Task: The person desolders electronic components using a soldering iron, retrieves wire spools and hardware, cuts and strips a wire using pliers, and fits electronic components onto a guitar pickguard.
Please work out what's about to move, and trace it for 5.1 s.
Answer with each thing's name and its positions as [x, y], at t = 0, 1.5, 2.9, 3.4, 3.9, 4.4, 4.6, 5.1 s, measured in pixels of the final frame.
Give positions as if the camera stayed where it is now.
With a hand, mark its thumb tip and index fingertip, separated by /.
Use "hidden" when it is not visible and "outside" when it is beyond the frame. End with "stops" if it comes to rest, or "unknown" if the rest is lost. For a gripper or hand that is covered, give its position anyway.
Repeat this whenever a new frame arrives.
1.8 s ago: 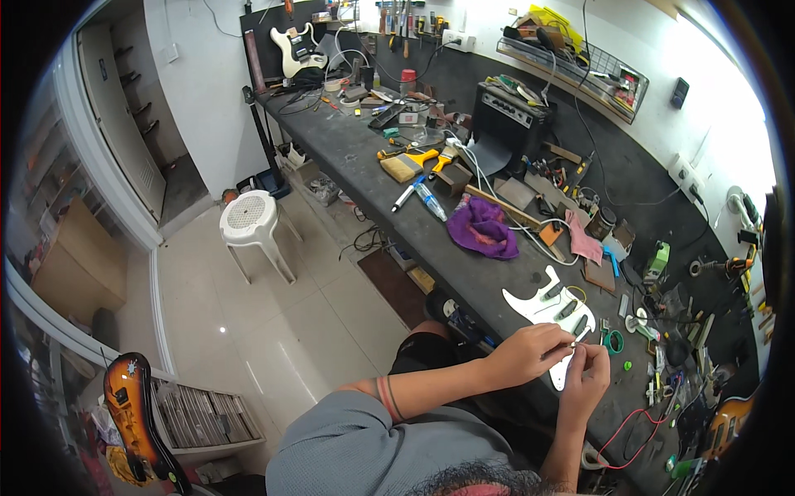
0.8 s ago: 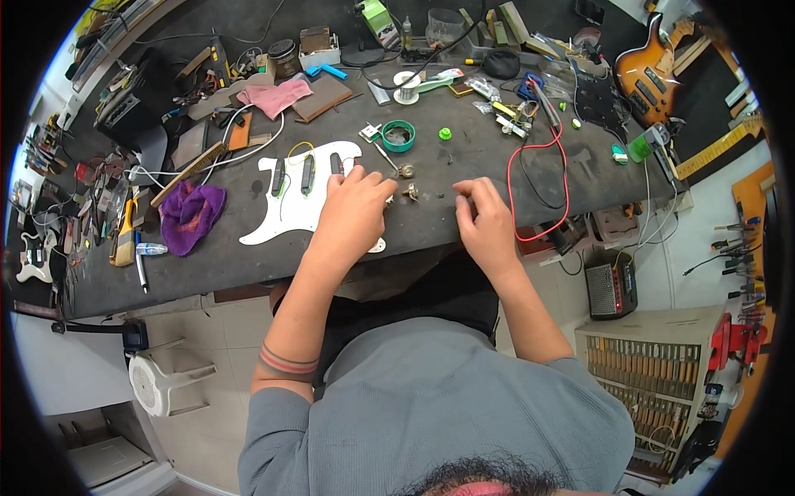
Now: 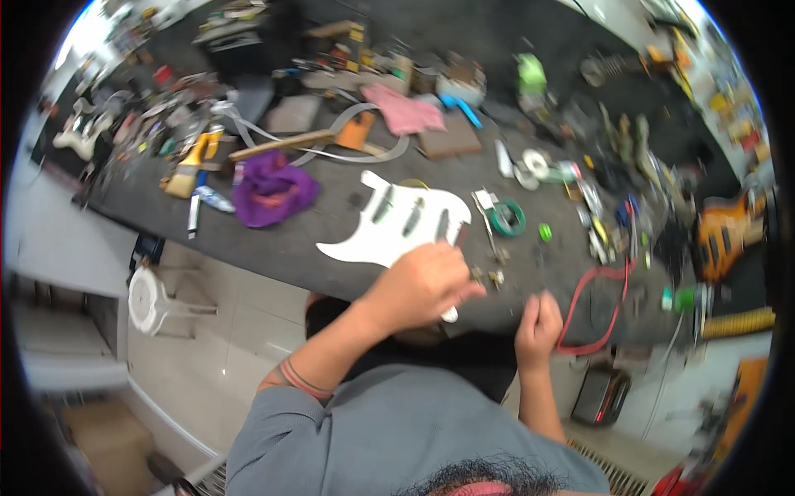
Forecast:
left hand: [474, 296]/[449, 286] [68, 258]/[67, 244] unknown
right hand: [527, 297]/[529, 312] [82, 231]/[81, 225] outside outside [702, 455]/[700, 451] [726, 400]/[728, 390] [728, 388]/[731, 379] unknown

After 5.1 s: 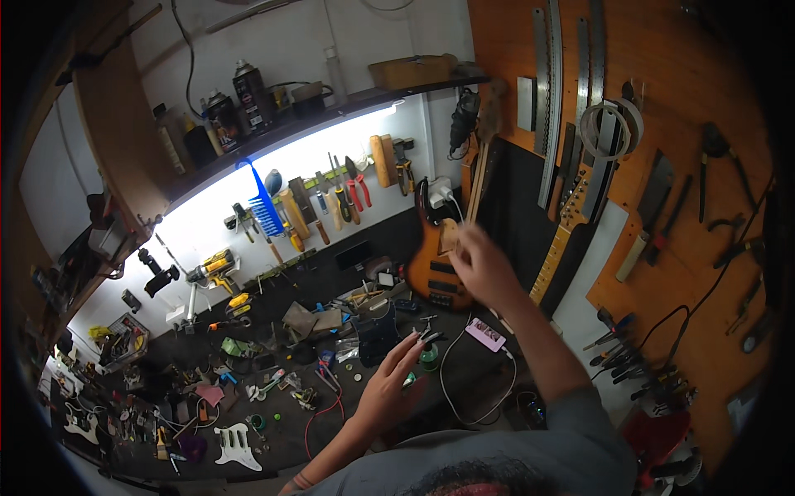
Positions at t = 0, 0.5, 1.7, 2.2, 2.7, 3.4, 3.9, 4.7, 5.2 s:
yellow plastic tub: [412, 72] [404, 74] [412, 331] [414, 358] [417, 368] [421, 382] [420, 390] [413, 401] [402, 403]
white spool of red wire: hidden hidden [401, 349] [400, 372] [400, 383] hidden hidden hidden [356, 382]
white spool of black wire: hidden hidden [400, 324] [416, 357] [417, 363] [398, 385] [403, 395] [415, 417] [369, 379]
coiled blue cable: hidden hidden [404, 345] [414, 377] [418, 390] [417, 403] [416, 411] [423, 434] [407, 431]
left hand: [423, 380]/[423, 345] [400, 353]/[391, 320] [395, 359]/[357, 336] [407, 389]/[360, 357] [403, 396]/[364, 364] [397, 400]/[369, 376] [392, 406]/[369, 383] [382, 417]/[363, 391] [360, 413]/[353, 393]
right hand: [449, 250]/[448, 241] [405, 78]/[407, 67] [457, 370]/[442, 358] [432, 350]/[412, 345] [433, 361]/[422, 354] [403, 378]/[389, 370] [409, 390]/[390, 393] [417, 414]/[409, 413] [377, 375]/[342, 362]

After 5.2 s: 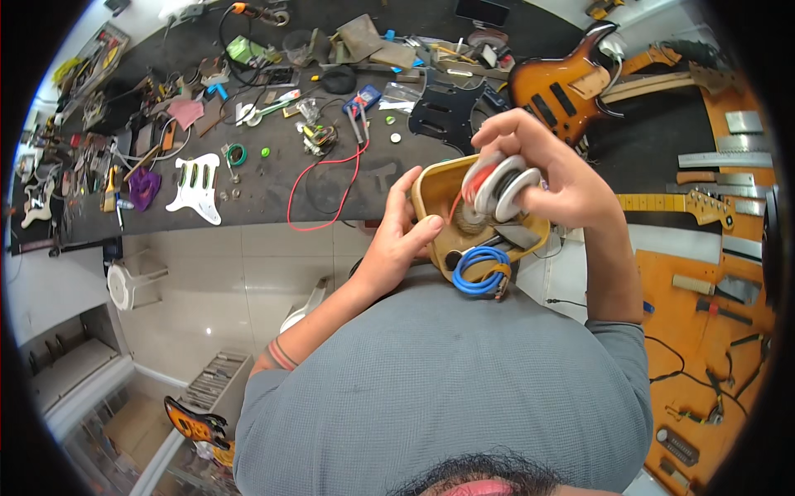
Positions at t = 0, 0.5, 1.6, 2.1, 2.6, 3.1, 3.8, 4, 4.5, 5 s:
yellow plastic tub: [478, 221] [492, 193] [488, 103] [541, 77] [552, 44] hidden hidden hidden hidden hidden
white spool of red wire: [487, 181] [659, 148] hidden hidden hidden [698, 217] [667, 191] [661, 190] [650, 194] [538, 211]
white spool of black wire: [513, 192] [676, 177] hidden hidden hidden [706, 229] [676, 196] [671, 196] [659, 197] [617, 198]
coiled blue cable: [481, 270] [477, 240] [481, 134] [536, 100] [541, 57] hidden hidden hidden hidden hidden
left hand: [440, 216]/[421, 172] [443, 185]/[442, 157] [432, 95]/[447, 87] [496, 57]/[505, 57] [502, 14]/[510, 15] unknown
right hand: [530, 195]/[482, 140] [673, 177]/[663, 125] unknown

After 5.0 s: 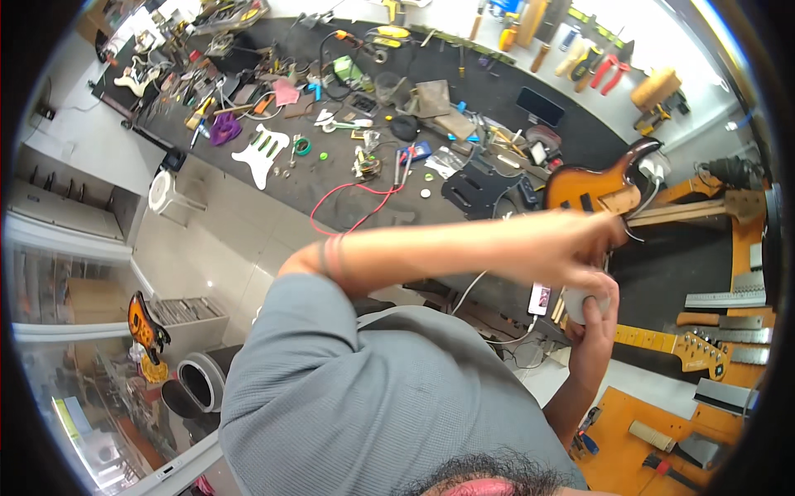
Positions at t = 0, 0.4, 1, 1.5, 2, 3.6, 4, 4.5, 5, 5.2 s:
white spool of red wire: [490, 278] [341, 233] [202, 210] [136, 219] [157, 143] [243, 140] stops
white spool of black wire: [584, 303] [343, 248] [201, 222] [132, 228] [151, 151] [243, 137] [228, 136] [181, 149] [182, 152] [198, 147]
left hand: [612, 285]/[619, 238] [333, 251]/[345, 225] [199, 226]/[201, 206] [134, 229]/[136, 220] [149, 151]/[156, 140] [240, 136]/[245, 133] [225, 136]/[229, 133] [176, 152]/[184, 144] [178, 155]/[182, 149] [193, 149]/[196, 144]
right hand: [590, 297]/[593, 276] [341, 247]/[353, 225] [264, 214]/[274, 218] [298, 176]/[307, 181] [282, 230]/[284, 235] [286, 238]/[296, 233] [260, 217]/[266, 204] [209, 187]/[211, 189] [276, 211]/[278, 214] [295, 213]/[296, 215]

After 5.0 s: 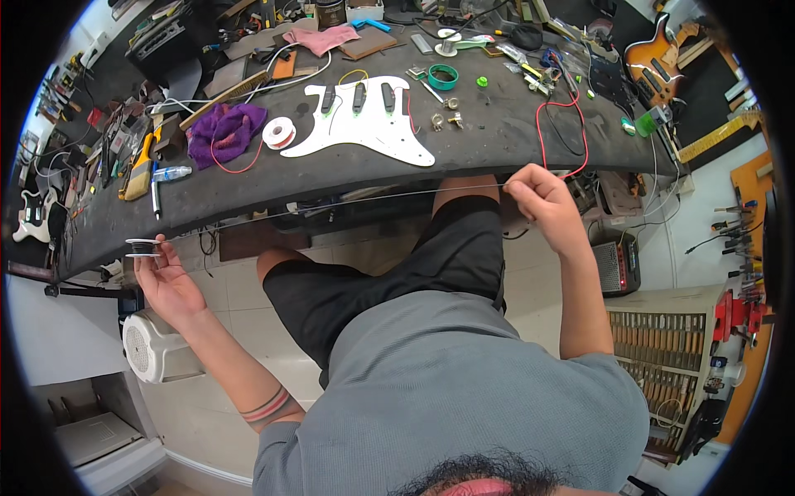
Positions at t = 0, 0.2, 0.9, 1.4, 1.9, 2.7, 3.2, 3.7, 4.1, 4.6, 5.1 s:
white spool of black wire: [144, 248] [172, 219] [518, 140] [521, 122] stops
left hand: [139, 257]/[141, 242] [165, 226]/[164, 217] [503, 134]/[514, 124] [522, 144]/[532, 137] [415, 178]/[407, 178] [419, 187]/[418, 178] [404, 189]/[403, 179] [402, 202]/[404, 184] [353, 171]/[352, 159] [397, 187]/[394, 183] [409, 191]/[402, 187]
right hand: [511, 185]/[509, 191] [546, 167]/[542, 173] [611, 147]/[608, 147] [543, 157]/[543, 150] [447, 184]/[454, 179] [446, 167]/[442, 162] [424, 190]/[427, 183] [416, 197]/[420, 194] [451, 175]/[457, 176] [449, 184]/[452, 183] [439, 195]/[440, 188]

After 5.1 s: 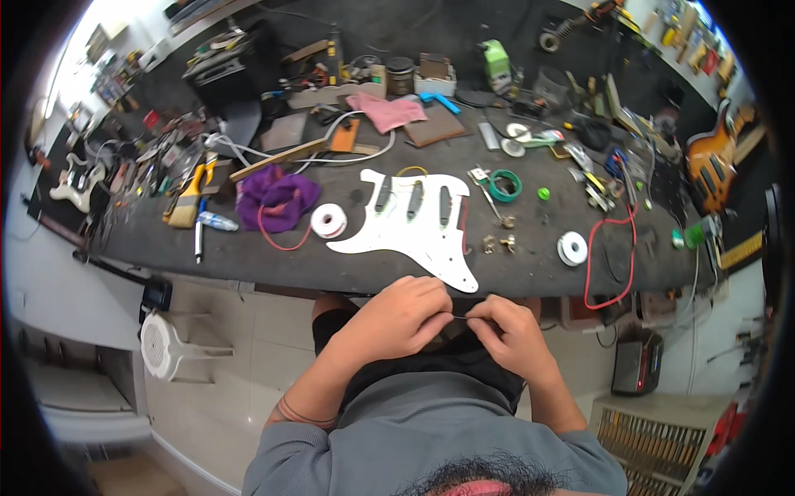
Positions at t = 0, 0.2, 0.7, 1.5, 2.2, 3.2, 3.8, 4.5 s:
metal cutting pliers: hidden hidden hidden hidden hidden [382, 387] [354, 382] [430, 344]
left hand: [443, 318]/[438, 313] [421, 287]/[407, 285] [283, 74]/[286, 68] [340, 84]/[340, 79] [334, 60]/[333, 61] [385, 386]/[380, 375] [373, 381]/[379, 389] [412, 345]/[432, 323]
right hand: [472, 322]/[475, 316] [502, 293]/[505, 292] [485, 277]/[489, 277] [481, 292]/[486, 288] [476, 286]/[481, 282] [488, 283]/[489, 283] [464, 316]/[467, 314] [458, 346]/[463, 341]

